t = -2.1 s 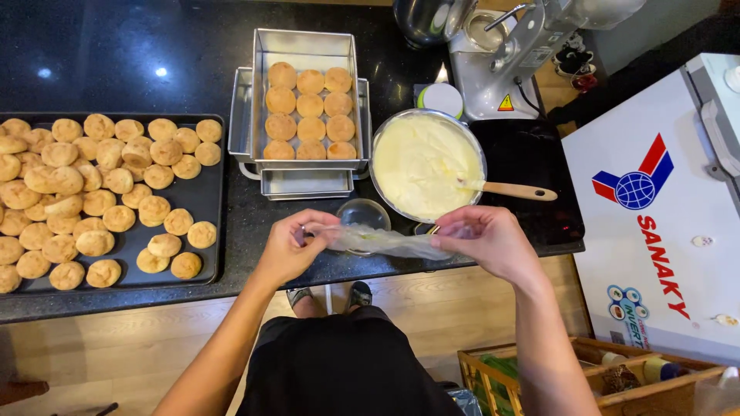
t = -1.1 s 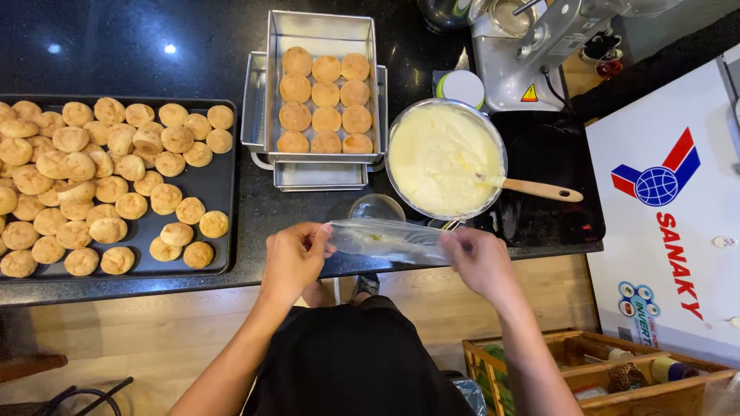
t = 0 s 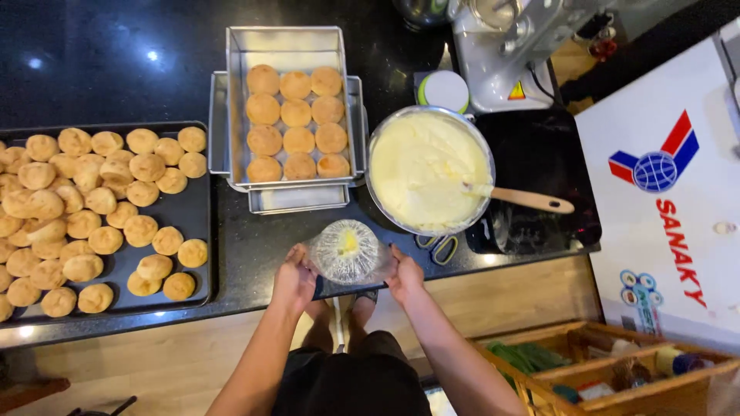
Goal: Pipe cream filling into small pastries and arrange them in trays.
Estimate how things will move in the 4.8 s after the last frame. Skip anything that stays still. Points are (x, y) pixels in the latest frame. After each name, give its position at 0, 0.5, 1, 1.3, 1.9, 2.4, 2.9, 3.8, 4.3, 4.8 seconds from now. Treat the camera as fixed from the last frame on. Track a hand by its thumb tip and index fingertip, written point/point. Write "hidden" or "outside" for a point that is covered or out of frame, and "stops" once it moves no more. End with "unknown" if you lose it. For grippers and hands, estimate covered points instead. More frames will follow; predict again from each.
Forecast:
clear plastic piping bag: (349, 252) (353, 248) (352, 253) (352, 252) (364, 253) (370, 253) (362, 245) (388, 247) (393, 265) (363, 247)
spatula with wooden handle: (517, 198) (517, 198) (500, 177) (504, 200) (526, 167) (501, 175) (491, 181) (457, 207) (434, 260) (474, 247)
clear plastic cup: (348, 251) (348, 251) (350, 249) (352, 249) (369, 255) (379, 254) (377, 248) (398, 280) (403, 300) (366, 264)
left hand: (302, 247)/(303, 252) (307, 267)/(312, 255) (367, 270)/(349, 238) (370, 267)/(340, 233) (375, 269)/(353, 235) (382, 272)/(357, 233) (382, 270)/(341, 228) (394, 261)/(365, 222) (409, 285)/(385, 243) (387, 276)/(352, 224)
right hand: (395, 246)/(391, 247) (496, 250)/(492, 251) (497, 180)/(539, 178) (529, 195)/(559, 203) (557, 173)/(573, 171) (511, 174)/(530, 182) (523, 187)/(531, 197) (482, 192)/(513, 184) (473, 253)/(455, 236) (561, 253)/(536, 234)

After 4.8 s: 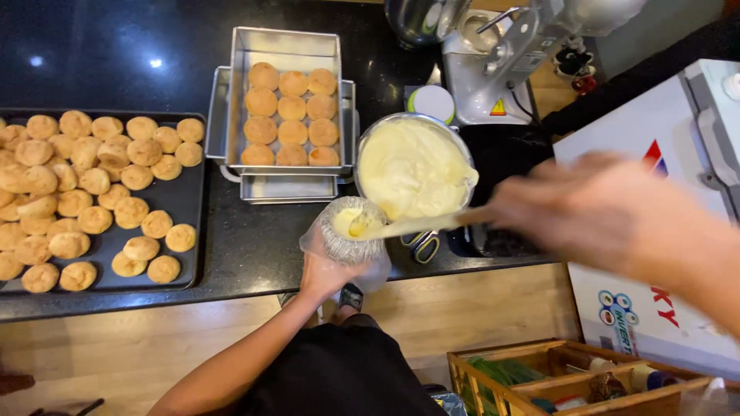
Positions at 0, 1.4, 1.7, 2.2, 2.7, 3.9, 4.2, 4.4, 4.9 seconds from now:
clear plastic piping bag: (350, 235) (347, 224) (348, 221) (358, 235) (346, 228) (340, 222) (344, 221) (349, 220) (357, 235)
spatula with wooden handle: (451, 221) (472, 185) (487, 168) (403, 203) (480, 189) (460, 195) (473, 184) (478, 175) (405, 199)
left hand: (373, 263)/(340, 214) (360, 251)/(326, 211) (364, 246)/(329, 203) (377, 256)/(350, 212) (369, 260)/(329, 218) (362, 251)/(326, 204) (364, 248)/(331, 201) (363, 247)/(332, 199) (377, 258)/(348, 210)
right hand: (528, 225)/(507, 210) (507, 194)/(513, 213) (533, 170)/(537, 186) (421, 201)/(438, 190) (519, 197)/(501, 176) (490, 201)/(496, 218) (510, 193)/(510, 207) (523, 181)/(529, 194) (414, 205)/(441, 180)

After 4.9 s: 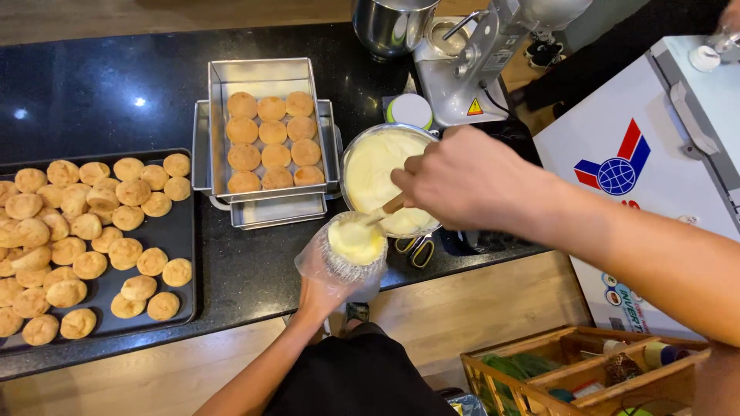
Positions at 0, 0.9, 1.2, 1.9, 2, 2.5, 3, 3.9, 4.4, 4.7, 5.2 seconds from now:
clear plastic piping bag: (350, 248) (335, 252) (337, 248) (343, 240) (347, 241) (339, 251) (340, 262) (351, 263) (346, 248) (343, 249) (363, 236)
spatula with wooden handle: (391, 208) (444, 196) (457, 211) (450, 216) (438, 221) (469, 197) (459, 207) (467, 212) stops
clear plastic cup: (354, 246) (338, 249) (342, 244) (348, 239) (353, 240) (340, 248) (345, 260) (334, 257) stops
left hand: (372, 268)/(339, 224) (357, 272)/(322, 232) (359, 271)/(323, 228) (361, 266)/(329, 222) (369, 266)/(333, 220) (365, 280)/(326, 243) (355, 287)/(324, 246) (302, 268)/(313, 279) (286, 241)/(290, 240) (275, 249)/(272, 246) (334, 245)/(326, 238)
right hand: (399, 213)/(422, 186) (443, 196)/(473, 202) (475, 211)/(490, 226) (494, 214)/(506, 230) (469, 219)/(484, 223) (505, 208)/(520, 195) (472, 198)/(480, 217) (399, 252)/(378, 252) (421, 233)/(425, 243) (425, 247)/(439, 256) (343, 287)/(364, 236)

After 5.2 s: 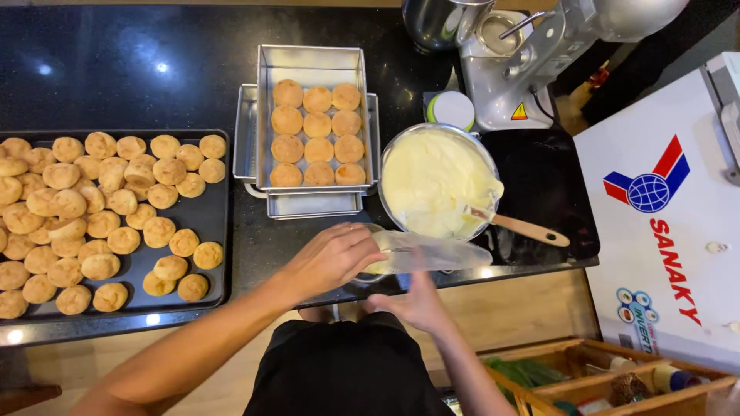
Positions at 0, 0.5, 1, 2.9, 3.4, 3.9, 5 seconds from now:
clear plastic piping bag: (410, 252) (515, 224) (500, 150) hidden hidden (521, 210) (531, 214)
small round golden pastry: (74, 299) (74, 299) (74, 299) (74, 299) (72, 302) (71, 301) (423, 162)
left hand: (380, 257)/(372, 249) (620, 233)/(581, 173) (662, 38)/(639, 6) (323, 241)/(317, 228) (84, 299)/(58, 299) (80, 284)/(67, 293) (410, 161)/(415, 150)
right hand: (377, 293)/(401, 243) (457, 231)/(442, 181) (492, 109)/(474, 98) unknown

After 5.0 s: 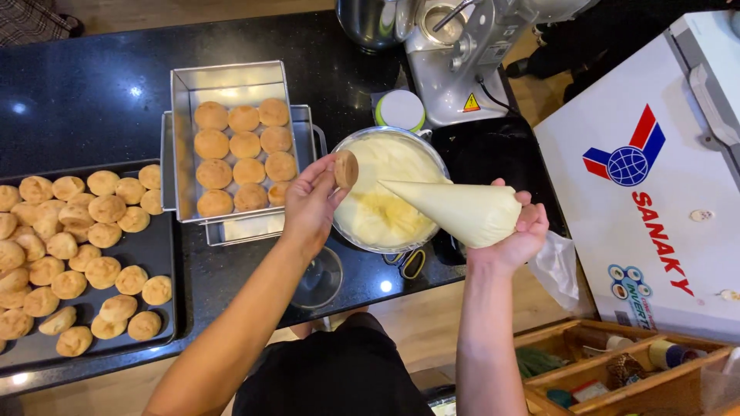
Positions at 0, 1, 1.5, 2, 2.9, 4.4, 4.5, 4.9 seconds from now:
small round golden pastry: (345, 170) (375, 189) (375, 193) (374, 194) (366, 198) (373, 203) stops
left hand: (331, 170)/(338, 157) (371, 207)/(370, 174) (373, 209)/(372, 176) (372, 211)/(371, 178) (367, 215)/(365, 181) (376, 214)/(373, 192) (375, 214)/(373, 192) (377, 210)/(378, 193)
right hand: (539, 206)/(522, 232) (540, 197)/(529, 229) (534, 205)/(528, 228) (532, 205)/(528, 228) (526, 199)/(525, 221) (535, 195)/(524, 219) stops

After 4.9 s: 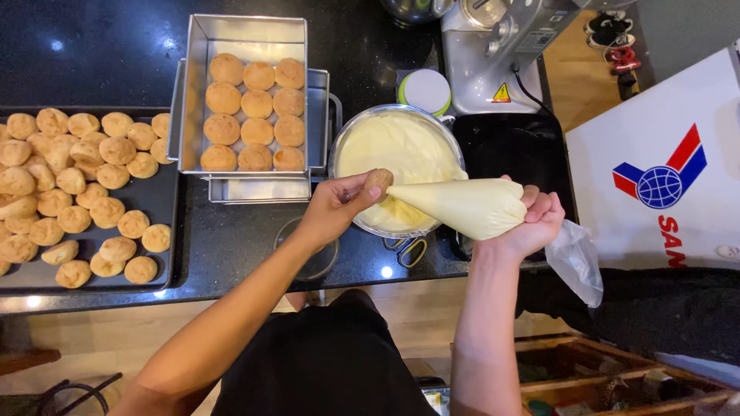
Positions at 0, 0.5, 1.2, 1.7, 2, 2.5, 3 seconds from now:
clear plastic piping bag: (474, 206) (493, 211) (520, 217) (514, 206) (504, 192) (495, 186) (497, 196)
small round golden pastry: (378, 184) (364, 186) (382, 207) (381, 242) (291, 137) (239, 61) (267, 56)
left hand: (378, 192)/(383, 174) (366, 200)/(370, 170) (383, 223)/(389, 192) (371, 265)/(391, 235) (284, 144)/(290, 117) (236, 41)/(248, 46) (288, 64)/(240, 33)
right hand: (554, 197)/(533, 220) (572, 201)/(555, 227) (604, 217)/(586, 240) (598, 202)/(582, 227) (583, 186)/(569, 209) (572, 179)/(559, 202) (565, 192)/(559, 215)

